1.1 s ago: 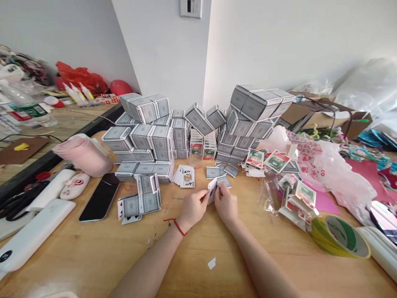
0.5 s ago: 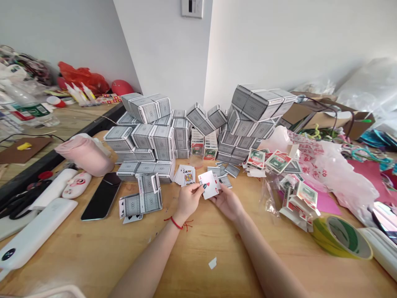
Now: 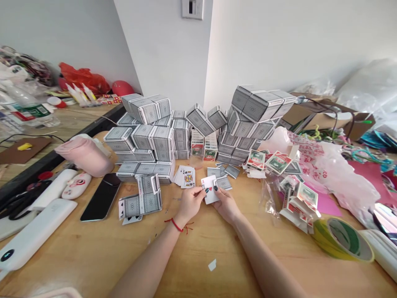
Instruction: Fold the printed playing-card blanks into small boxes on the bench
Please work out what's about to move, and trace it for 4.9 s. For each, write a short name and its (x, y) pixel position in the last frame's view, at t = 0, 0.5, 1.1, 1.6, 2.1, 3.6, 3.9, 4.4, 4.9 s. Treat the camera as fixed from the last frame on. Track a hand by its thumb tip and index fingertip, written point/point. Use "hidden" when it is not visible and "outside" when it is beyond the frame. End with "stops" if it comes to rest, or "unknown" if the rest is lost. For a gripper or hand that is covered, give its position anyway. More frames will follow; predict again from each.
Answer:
playing cards with ace of hearts on top: (210, 190) (203, 196) (200, 197) (209, 189) (204, 192) (206, 192) stops
left hand: (207, 191)/(202, 202) (210, 190)/(210, 186) (207, 190)/(209, 190) (202, 186)/(204, 183) (198, 186)/(200, 182) (199, 187)/(202, 179) (200, 187)/(202, 178) (200, 189)/(203, 177) (201, 189)/(203, 188)
right hand: (215, 188)/(210, 189) (209, 193)/(202, 197) (204, 199)/(199, 193) (213, 189)/(207, 193) (212, 189)/(209, 184) (213, 189)/(209, 182) (213, 189)/(209, 181) (213, 190)/(210, 179) (213, 189)/(210, 185)

